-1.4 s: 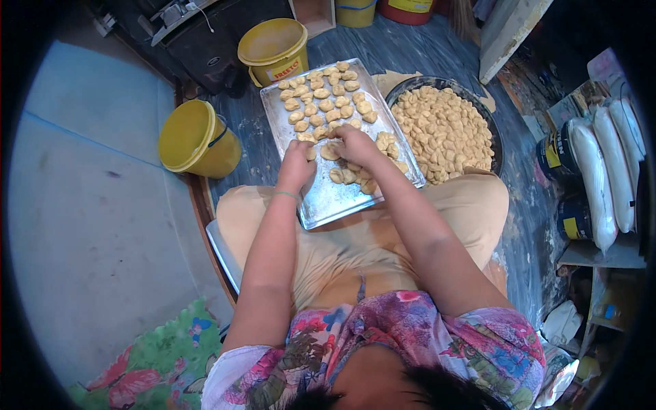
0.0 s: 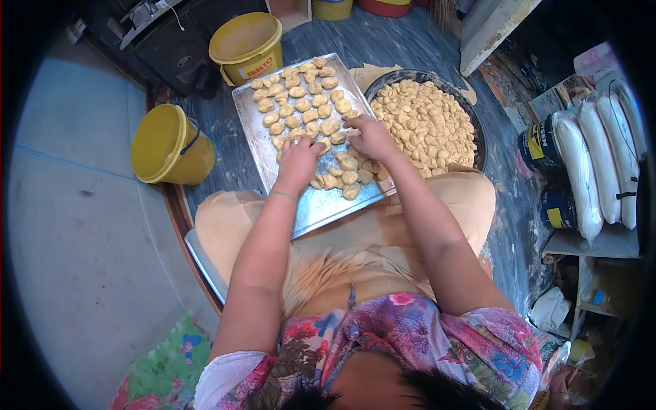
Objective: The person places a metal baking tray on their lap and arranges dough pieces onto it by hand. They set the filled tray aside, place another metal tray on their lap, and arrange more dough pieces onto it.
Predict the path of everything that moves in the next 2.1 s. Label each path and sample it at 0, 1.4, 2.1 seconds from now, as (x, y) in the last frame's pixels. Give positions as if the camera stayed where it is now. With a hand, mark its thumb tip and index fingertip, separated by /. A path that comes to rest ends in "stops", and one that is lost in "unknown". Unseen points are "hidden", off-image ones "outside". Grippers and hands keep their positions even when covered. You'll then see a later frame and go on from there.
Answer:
left hand: (315, 155)/(324, 145) (336, 173)/(338, 166) (283, 171)/(285, 163)
right hand: (353, 139)/(347, 128) (365, 142)/(367, 134) (317, 173)/(314, 158)

